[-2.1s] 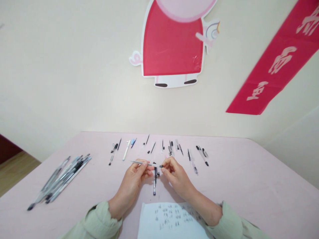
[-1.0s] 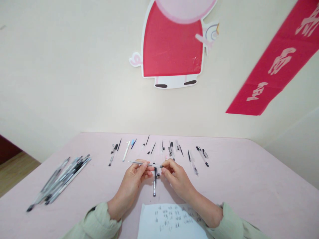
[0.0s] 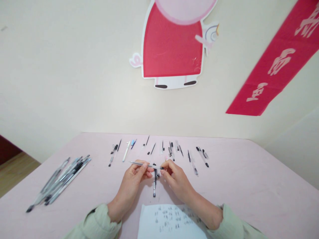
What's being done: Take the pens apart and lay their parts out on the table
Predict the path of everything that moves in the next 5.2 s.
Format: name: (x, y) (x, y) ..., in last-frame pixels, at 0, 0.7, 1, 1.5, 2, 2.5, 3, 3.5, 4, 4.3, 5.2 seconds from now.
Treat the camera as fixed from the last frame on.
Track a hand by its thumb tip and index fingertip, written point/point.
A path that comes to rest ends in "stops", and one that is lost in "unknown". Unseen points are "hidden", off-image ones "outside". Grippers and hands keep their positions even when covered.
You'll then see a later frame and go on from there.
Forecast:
clear pen barrel: (144, 165) (144, 165) (141, 163) (141, 164) (112, 150) (149, 183) hidden hidden hidden hidden hidden
small black pen tip: (161, 168) (162, 168) (162, 168) hidden hidden hidden hidden (162, 169) (147, 180) (147, 180) (143, 169)
thin black ink refill: hidden hidden hidden hidden (145, 160) (147, 157) (137, 162) (141, 165) stops
left hand: (148, 163)/(148, 164) (149, 163)/(149, 165) (145, 161)/(146, 164) (145, 161)/(146, 166) (118, 147)/(122, 152) (151, 166)/(153, 172) (137, 168)/(134, 173) (135, 167)/(137, 166) (135, 167)/(138, 166) (135, 167)/(138, 167) (138, 168)/(140, 167)
right hand: (162, 171)/(162, 172) (163, 170)/(162, 176) (163, 171)/(164, 174) (161, 169)/(162, 172) (161, 170)/(165, 173) (158, 181)/(159, 183) (161, 173)/(162, 177) (156, 157)/(155, 160) (151, 154)/(147, 155) (149, 177)/(148, 179) (147, 169)/(146, 170)

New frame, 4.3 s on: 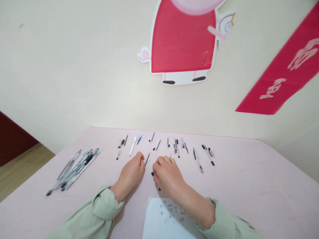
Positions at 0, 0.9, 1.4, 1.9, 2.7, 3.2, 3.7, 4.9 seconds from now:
small black pen tip: (153, 174) (149, 163) stops
clear pen with black grip: hidden hidden hidden hidden (104, 153) (162, 159) (163, 163) (148, 166)
clear pen cap with black clip: hidden hidden hidden hidden (117, 143) (168, 147) hidden (157, 165)
left hand: (141, 161)/(144, 161) (144, 163)/(146, 162) (143, 163)/(145, 163) (107, 163)/(107, 161) (109, 156)/(108, 155) (166, 156)/(166, 159) unknown
right hand: (155, 171)/(154, 173) (153, 164)/(152, 164) (151, 165)/(150, 166) (152, 165)/(151, 166) (154, 162)/(151, 164) (168, 145)/(165, 149) (164, 149)/(163, 155) (157, 167)/(153, 159)

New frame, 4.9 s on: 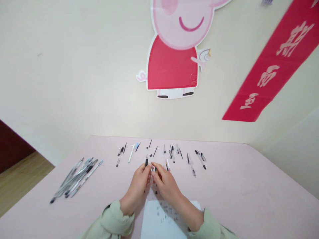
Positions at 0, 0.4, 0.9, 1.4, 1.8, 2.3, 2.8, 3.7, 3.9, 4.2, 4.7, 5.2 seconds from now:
clear pen with black grip: (146, 171) (130, 168) (149, 177) (151, 185) (151, 184) (152, 184) (152, 184) (145, 182) (144, 181) (121, 172) (125, 177) (144, 184)
clear pen cap with black clip: (153, 170) (144, 171) (131, 171) stops
left hand: (152, 163)/(150, 171) (135, 168)/(132, 170) (154, 173)/(156, 178) (155, 173)/(158, 184) (156, 172)/(158, 181) (156, 172)/(158, 181) (155, 171)/(159, 179) (153, 171)/(152, 180) (152, 169)/(150, 177) (131, 170)/(127, 175) (131, 177)/(126, 182) (150, 181)/(150, 190)
right hand: (154, 172)/(150, 164) (156, 171)/(152, 167) (155, 165)/(154, 168) (156, 165)/(154, 168) (158, 163)/(155, 166) (158, 163)/(155, 166) (158, 163)/(155, 166) (153, 171)/(147, 170) (153, 172)/(146, 170) (153, 173)/(148, 171) (153, 174)/(148, 174) (149, 174)/(148, 174)

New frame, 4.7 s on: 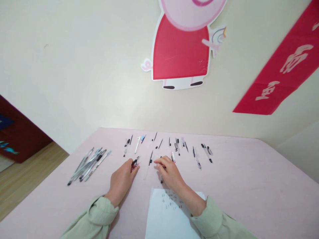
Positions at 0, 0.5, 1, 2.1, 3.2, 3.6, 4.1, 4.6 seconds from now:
clear pen with black grip: (132, 166) (150, 173) (149, 176) (131, 164) (131, 171) stops
white and grey pen: (98, 166) (98, 166) (98, 166) (98, 166) (98, 166) (105, 162) (167, 169) (169, 168)
light blue pen cap: (109, 153) (109, 153) (109, 153) (109, 153) (109, 153) (114, 154) (168, 155) (168, 155)
left hand: (138, 167)/(133, 171) (156, 171)/(155, 179) (156, 172)/(158, 180) (133, 160)/(134, 159) (119, 163)/(120, 159) (105, 162)/(105, 163) (169, 162)/(168, 169) unknown
right hand: (158, 165)/(153, 164) (155, 164)/(153, 165) (180, 143)/(180, 145) (161, 162)/(157, 166) (160, 163)/(157, 167) (160, 164)/(156, 168) (167, 152)/(160, 157) (166, 155)/(162, 161)

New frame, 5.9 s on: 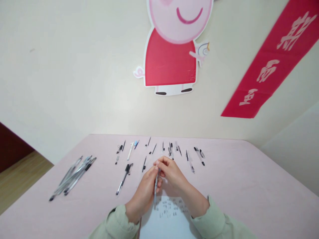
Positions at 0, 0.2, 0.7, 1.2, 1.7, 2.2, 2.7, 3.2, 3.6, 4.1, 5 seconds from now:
white and grey pen: (156, 185) (157, 180) (158, 179) (157, 178) (157, 178) (157, 178) (157, 179) (158, 186) (157, 186) (160, 188) (156, 182)
light blue pen cap: (162, 168) (162, 171) (157, 172) (152, 172) hidden hidden hidden hidden hidden hidden hidden
ink refill with white tip: hidden hidden hidden hidden hidden hidden hidden (166, 158) (163, 159) (175, 151) hidden
left hand: (160, 165)/(163, 174) (162, 167)/(165, 175) (161, 166)/(164, 170) (161, 166)/(161, 171) (159, 165)/(162, 170) (158, 165)/(162, 170) (158, 166)/(162, 172) (163, 170)/(165, 177) (161, 170)/(163, 177) (164, 172)/(167, 179) (156, 168)/(158, 165)
right hand: (156, 161)/(157, 165) (158, 159)/(159, 163) (160, 156)/(157, 161) (160, 157)/(157, 160) (160, 156)/(158, 160) (160, 156)/(157, 160) (160, 157)/(158, 160) (170, 149)/(168, 151) (167, 151)/(165, 154) (176, 146)/(177, 149) (161, 166)/(155, 169)

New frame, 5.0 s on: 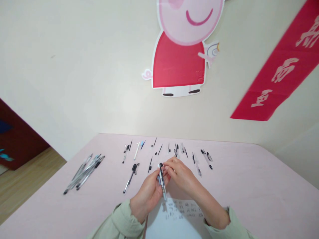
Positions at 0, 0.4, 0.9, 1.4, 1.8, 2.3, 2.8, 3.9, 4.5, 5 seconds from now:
white and grey pen: (162, 183) (136, 168) (122, 174) (122, 174) (122, 173) (121, 174) (122, 173) (122, 172) (122, 176) (122, 176)
left hand: (162, 169)/(164, 166) (143, 163)/(145, 165) (124, 173)/(125, 170) (121, 176)/(121, 173) (122, 174)/(121, 172) (121, 177)/(118, 177) (124, 174)/(119, 175) (123, 173)/(121, 172) (95, 168)/(95, 166) (91, 168)/(88, 170)
right hand: (167, 167)/(161, 170) (167, 168)/(164, 172) (160, 179)/(156, 183) (144, 207)/(144, 214) (144, 206)/(143, 213) stops

